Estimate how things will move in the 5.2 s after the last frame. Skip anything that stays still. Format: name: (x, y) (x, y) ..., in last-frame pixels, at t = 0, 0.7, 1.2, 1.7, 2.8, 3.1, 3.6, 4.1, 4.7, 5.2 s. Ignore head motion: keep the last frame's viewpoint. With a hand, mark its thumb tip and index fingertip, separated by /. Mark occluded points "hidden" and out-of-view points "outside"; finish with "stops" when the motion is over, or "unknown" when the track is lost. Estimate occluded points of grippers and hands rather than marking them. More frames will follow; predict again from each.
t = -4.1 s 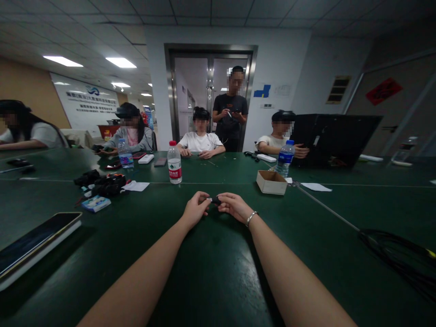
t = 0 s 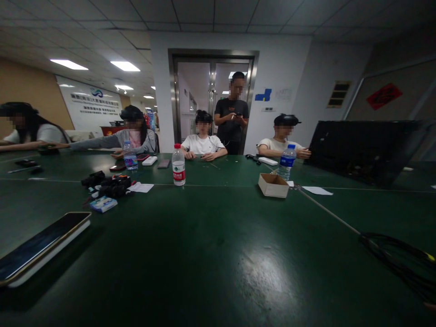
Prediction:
small black clamp mount with silver screw: hidden (261, 236) (223, 217) (215, 207) stops

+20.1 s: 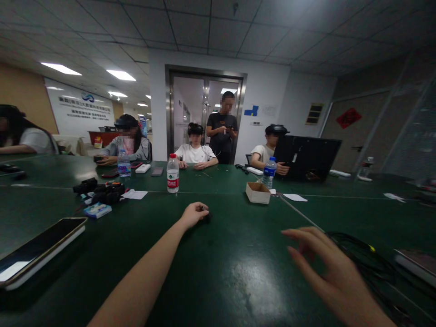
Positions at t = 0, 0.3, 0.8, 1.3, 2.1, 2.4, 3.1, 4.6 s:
left hand: (209, 213)/(208, 209) (206, 209)/(204, 206) stops
right hand: (296, 253)/(289, 234) (214, 213)/(216, 207) (208, 209)/(209, 205) (209, 209)/(210, 205) (210, 211)/(210, 204) (210, 211)/(210, 204) (211, 204)/(211, 205) unknown

